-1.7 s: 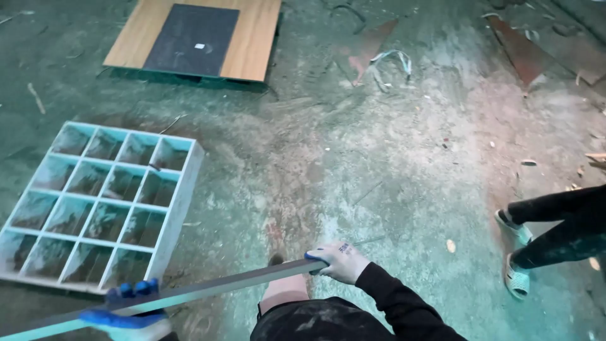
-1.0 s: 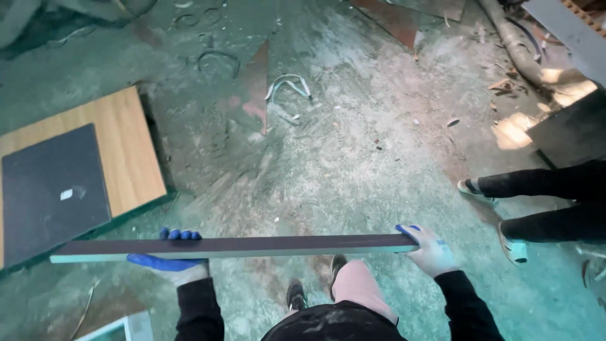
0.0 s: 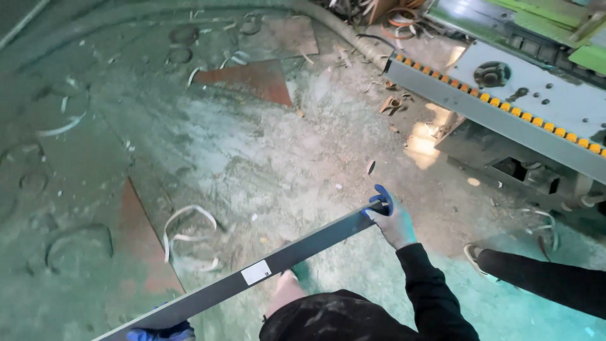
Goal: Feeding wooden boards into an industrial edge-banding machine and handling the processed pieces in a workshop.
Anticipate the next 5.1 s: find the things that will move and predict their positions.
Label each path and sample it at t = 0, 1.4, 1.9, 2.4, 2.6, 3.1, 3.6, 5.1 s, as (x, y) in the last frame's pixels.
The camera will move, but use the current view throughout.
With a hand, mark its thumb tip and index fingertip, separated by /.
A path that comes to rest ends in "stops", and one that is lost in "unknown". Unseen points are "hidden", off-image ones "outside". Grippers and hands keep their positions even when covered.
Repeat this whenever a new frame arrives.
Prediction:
long narrow dark gray board with white label: (246, 278) (392, 23) outside outside outside outside (471, 1) (488, 4)
left hand: outside/(140, 335) (332, 9)/(333, 17) outside/(352, 3) outside outside outside outside (398, 3)/outside
right hand: (366, 211)/(379, 186) (477, 71)/(485, 77) (466, 33)/(481, 40) (424, 17)/(448, 26) (424, 18)/(453, 27) (438, 16)/(469, 29) (466, 40)/(490, 50) (461, 37)/(484, 45)

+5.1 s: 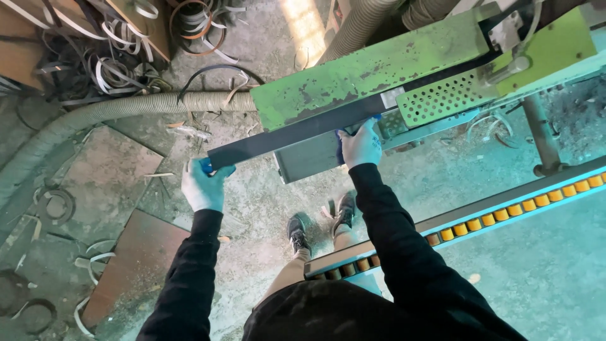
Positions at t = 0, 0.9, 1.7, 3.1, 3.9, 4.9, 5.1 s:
left hand: (232, 170)/(209, 169) (331, 230)/(321, 206) (370, 160)/(357, 124) (569, 189)/(576, 157) outside outside outside
right hand: (340, 130)/(374, 117) (374, 219)/(386, 204) (369, 224)/(374, 210) outside outside outside outside

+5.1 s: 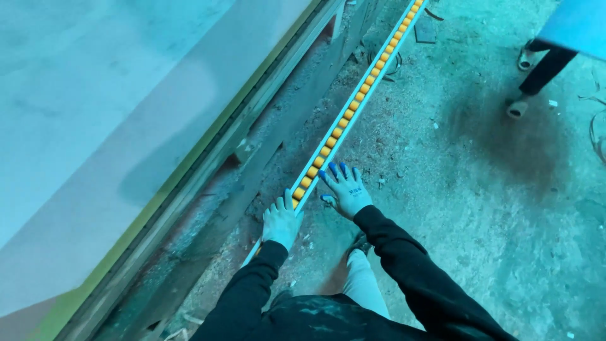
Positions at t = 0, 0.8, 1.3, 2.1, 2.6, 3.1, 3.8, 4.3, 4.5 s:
left hand: (303, 214)/(285, 192) (378, 79)/(365, 60) (415, 18)/outside outside outside outside outside stops
right hand: (321, 199)/(319, 172) (467, 46)/(464, 42) (529, 14)/outside outside outside outside outside outside outside

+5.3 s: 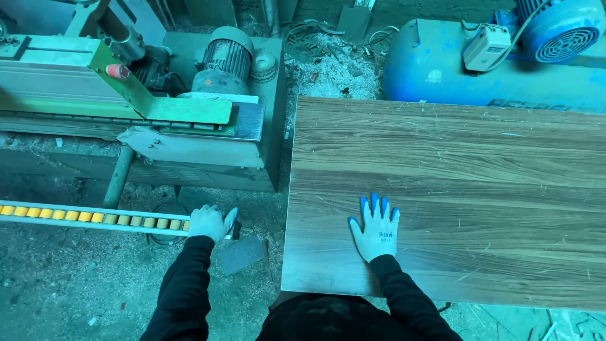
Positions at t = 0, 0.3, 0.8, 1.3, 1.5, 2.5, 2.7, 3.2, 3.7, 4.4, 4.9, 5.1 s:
long narrow dark gray board with white label: hidden hidden hidden (254, 108) (254, 108) (322, 116) (387, 159) (280, 268) outside outside outside outside
left hand: (236, 213)/(223, 219) (237, 211)/(225, 220) (232, 207)/(221, 222) (231, 208)/(221, 221) (231, 209)/(223, 221) (230, 212)/(222, 221) (238, 210)/(228, 201) outside outside outside outside outside
right hand: (350, 219)/(362, 196) (355, 208)/(368, 189) (362, 208)/(373, 191) (364, 209)/(375, 193) (354, 203)/(372, 183) (391, 142)/(392, 120) (440, 217)/(448, 201) (338, 340)/(352, 313) outside outside outside outside

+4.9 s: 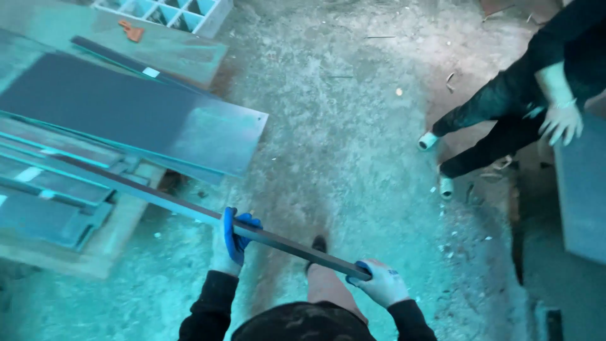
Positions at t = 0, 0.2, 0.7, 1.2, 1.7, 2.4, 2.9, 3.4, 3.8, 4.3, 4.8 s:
long narrow dark gray board with white label: (189, 210) (240, 147) (297, 40) outside outside outside outside outside outside outside hidden
left hand: (230, 209)/(236, 212) (262, 141)/(265, 137) (294, 11)/(297, 22) outside outside outside outside outside outside outside outside
right hand: (348, 279)/(356, 273) (375, 191)/(378, 191) (377, 58)/(379, 66) outside outside outside outside outside outside outside outside

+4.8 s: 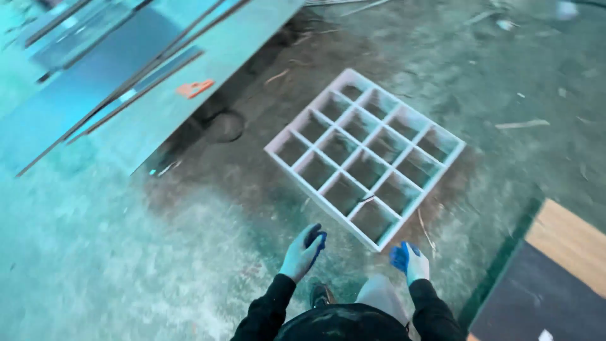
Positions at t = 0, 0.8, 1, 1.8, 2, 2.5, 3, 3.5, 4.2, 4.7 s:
long narrow dark gray board with white label: (135, 91) (135, 91) (135, 91) (155, 98) (151, 98) (148, 118) (153, 107) (32, 210) outside outside
left hand: (323, 236)/(321, 224) (166, 171)/(170, 172) (154, 148)/(156, 150) (144, 129)/(145, 112) (148, 124)/(144, 119) (151, 130)/(153, 122) (153, 125)/(147, 122) (84, 223)/(75, 235) outside outside
right hand: (403, 243)/(402, 243) (237, 115)/(238, 122) (219, 92)/(222, 98) (207, 134)/(215, 141) (207, 118)/(214, 124) (194, 102)/(200, 105) (166, 74)/(165, 85) (11, 187)/(9, 198) outside outside

